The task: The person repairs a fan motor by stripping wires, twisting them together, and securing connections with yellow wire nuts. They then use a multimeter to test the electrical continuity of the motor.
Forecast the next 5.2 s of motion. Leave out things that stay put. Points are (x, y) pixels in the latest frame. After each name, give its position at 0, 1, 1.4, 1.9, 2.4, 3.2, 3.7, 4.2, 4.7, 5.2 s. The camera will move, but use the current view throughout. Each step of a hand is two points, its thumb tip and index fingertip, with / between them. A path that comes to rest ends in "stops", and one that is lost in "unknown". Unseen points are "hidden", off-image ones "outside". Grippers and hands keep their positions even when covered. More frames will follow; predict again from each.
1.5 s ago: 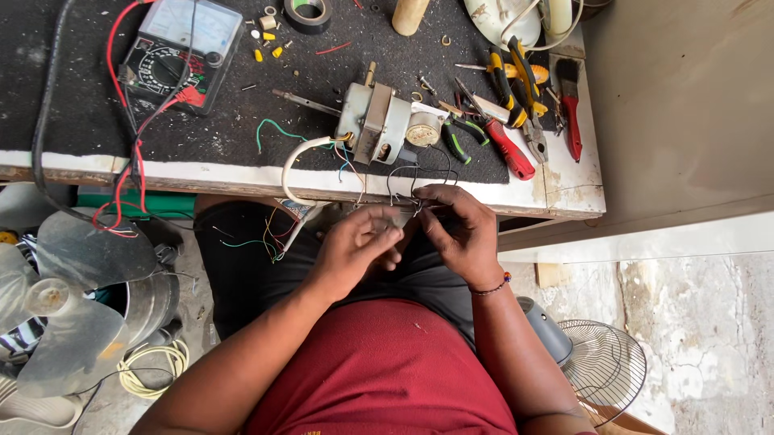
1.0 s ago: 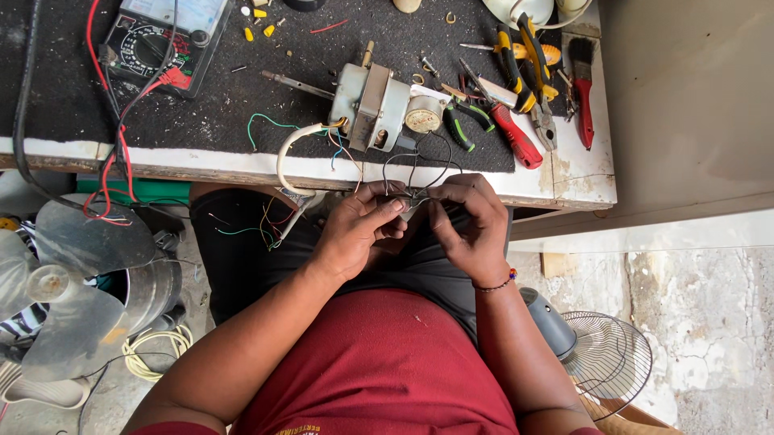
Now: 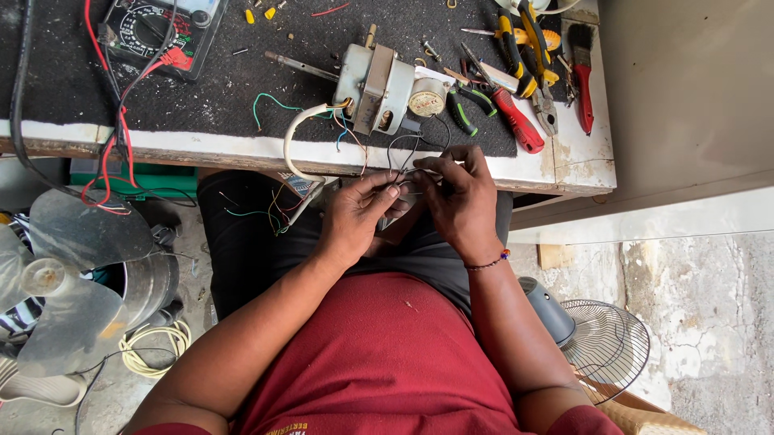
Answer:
thin black motor wires: (409, 169) (423, 158) (418, 157) (416, 157) (392, 162) (387, 160) (399, 157) (418, 151) (418, 156) (424, 152)
thin green motor wire: (273, 99) (273, 99) (273, 100) (287, 108) (338, 148) (363, 152) (350, 160) (352, 139) (358, 139) (358, 135)
left hand: (396, 189)/(400, 176) (322, 158)/(323, 150) (249, 120)/(257, 90) (257, 126)/(262, 107) (328, 164)/(332, 135) (369, 167)/(368, 156) (325, 160)/(288, 117) (384, 165)/(392, 159) (400, 168)/(402, 163) (413, 163)/(416, 153)
right hand: (422, 170)/(421, 160) (460, 169)/(460, 157) (457, 169)/(456, 162) (437, 173)/(441, 158) (397, 194)/(395, 189) (378, 188)/(381, 169) (411, 166)/(414, 157) (444, 171)/(444, 155) (436, 174)/(442, 166) (440, 175)/(449, 171)

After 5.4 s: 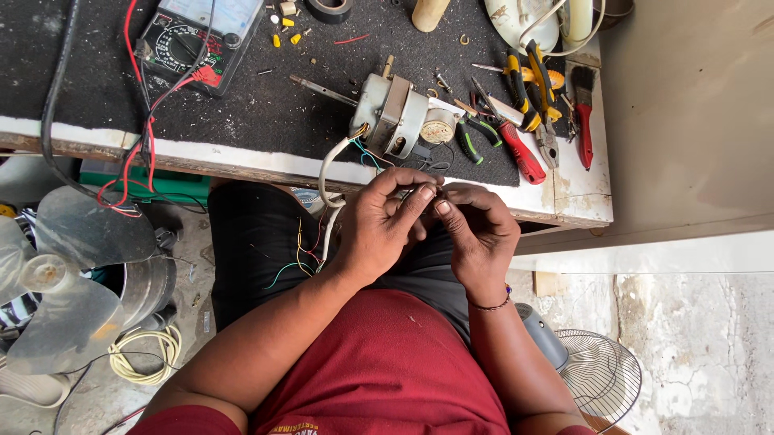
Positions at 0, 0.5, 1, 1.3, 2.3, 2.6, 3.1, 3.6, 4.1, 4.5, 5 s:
left hand: (428, 187)/(432, 179) (428, 189)/(428, 184) (427, 195)/(437, 190) (435, 204)/(441, 182) (428, 200)/(435, 197) (425, 194)/(431, 189) (433, 196)/(435, 191) (423, 191)/(433, 189) (428, 194)/(435, 191) (418, 188)/(425, 184) (423, 194)/(436, 192)
right hand: (443, 199)/(452, 195) (445, 199)/(446, 197) (443, 197)/(450, 196) (445, 200)/(459, 196) (442, 213)/(464, 203) (449, 200)/(451, 194) (448, 197)/(445, 198) (442, 220)/(462, 178) (445, 198)/(444, 190) (435, 206)/(456, 181) (443, 206)/(439, 210)

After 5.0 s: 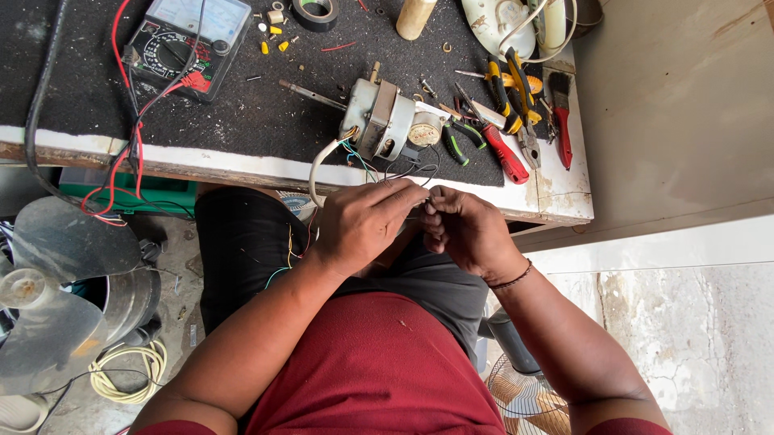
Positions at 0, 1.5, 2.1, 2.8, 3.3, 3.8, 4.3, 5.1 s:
yellow wire nut: (283, 46) (283, 46) (283, 46) (283, 46) (283, 46) (283, 46) (286, 41) (413, 108)
thin black motor wires: (424, 184) (425, 180) (419, 182) (419, 180) (424, 176) (409, 169) stops
left hand: (414, 195)/(426, 193) (411, 193)/(419, 189) (411, 188)/(413, 184) (410, 184)/(413, 180) (415, 184)/(423, 182) (406, 181)/(410, 172) (402, 184)/(409, 183) (402, 190)/(410, 179)
right hand: (433, 207)/(429, 211) (432, 200)/(433, 209) (431, 191)/(428, 183) (430, 195)/(430, 177) (430, 182)/(435, 183) (457, 54)/(450, 86) (303, 43)/(287, 39) (417, 129)/(424, 111)

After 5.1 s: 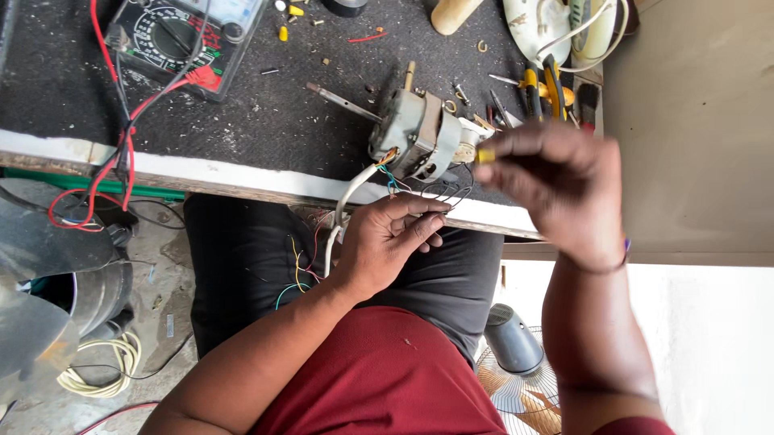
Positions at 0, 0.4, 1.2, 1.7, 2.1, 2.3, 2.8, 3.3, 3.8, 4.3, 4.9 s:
yellow wire nut: (486, 156) (500, 222) (492, 230) (489, 232) (491, 232) (480, 231) (481, 235) (491, 241) (487, 248) (509, 237) (503, 253)
thin black motor wires: (447, 196) (464, 203) (474, 207) (470, 206) (471, 207) (469, 206) (469, 208) (472, 209) (466, 211) (447, 210) (449, 213)
thin green motor wire: (392, 181) (402, 179) (410, 185) (412, 186) (414, 188) (414, 187) (414, 188) (415, 189) (412, 190) (443, 204) (439, 212)
left hand: (439, 222)/(448, 209) (450, 222)/(453, 211) (456, 225)/(464, 218) (460, 227)/(465, 219) (462, 227)/(469, 221) (463, 228)/(470, 224) (464, 231)/(469, 229) (464, 232)/(466, 230) (466, 251)/(474, 236) (395, 248)/(399, 240) (412, 242)/(403, 217)
right hand: (476, 168)/(487, 149) (493, 228)/(494, 219) (486, 229)/(480, 224) (482, 230)/(480, 230) (484, 231)/(477, 234) (485, 222)/(474, 251) (489, 222)/(477, 253) (504, 226)/(482, 252) (472, 242)/(475, 241) (512, 227)/(509, 228) (505, 245)/(500, 241)

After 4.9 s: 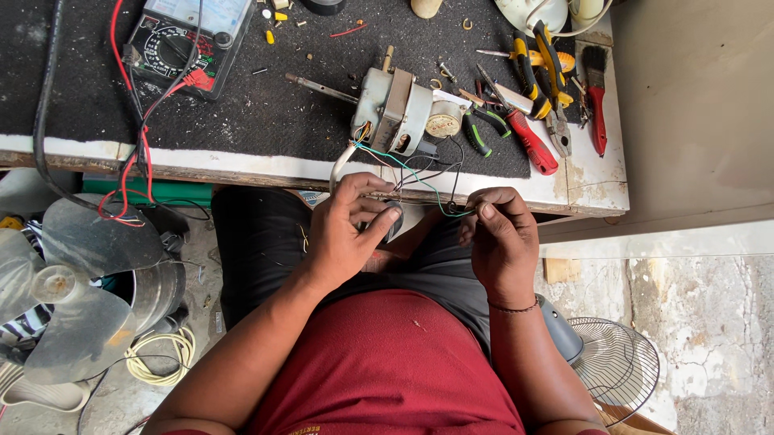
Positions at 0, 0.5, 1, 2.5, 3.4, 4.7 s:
yellow wire nut: (476, 209) (466, 211) (439, 216) (455, 219) hidden (408, 203)
thin black motor wires: (426, 178) (425, 177) (422, 178) (415, 186) (412, 179) (401, 157)
thin green motor wire: (417, 179) (415, 178) (404, 174) (389, 172) (381, 175) (390, 165)
left hand: (392, 210)/(382, 186) (400, 199)/(393, 173) (387, 191)/(390, 177) (368, 197)/(370, 195) (371, 184)/(369, 168) (370, 142)/(377, 135)
right hand: (485, 205)/(483, 203) (471, 211)/(467, 205) (426, 221)/(439, 210) (421, 213)/(425, 201) (388, 232)/(390, 206) (423, 142)/(421, 137)

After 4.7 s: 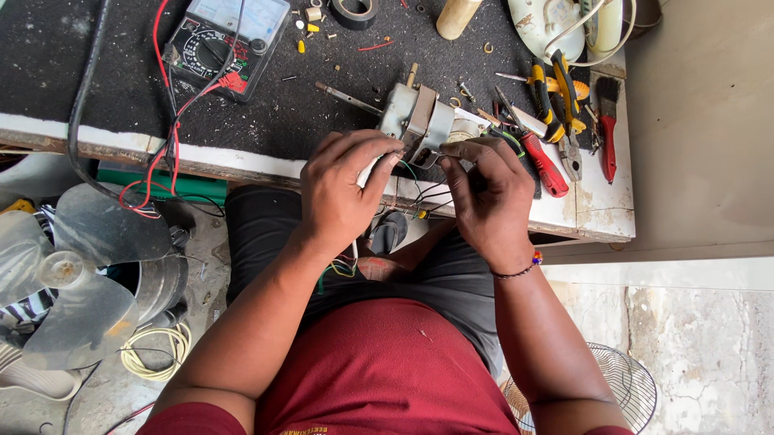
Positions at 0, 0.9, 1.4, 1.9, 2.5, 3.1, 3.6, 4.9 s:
left hand: (395, 153)/(403, 147) (418, 154)/(424, 145) (426, 159)/(428, 152) (424, 157)/(425, 154) (426, 159)/(426, 156) (429, 158)/(425, 153) (430, 160)/(426, 158) (435, 161)/(428, 158)
right hand: (446, 157)/(444, 152) (423, 163)/(427, 162) (424, 160)/(429, 161) (444, 160)/(440, 145) (443, 153)/(441, 155) (440, 150)/(443, 159) (439, 153)/(446, 166) (441, 159)/(445, 153)

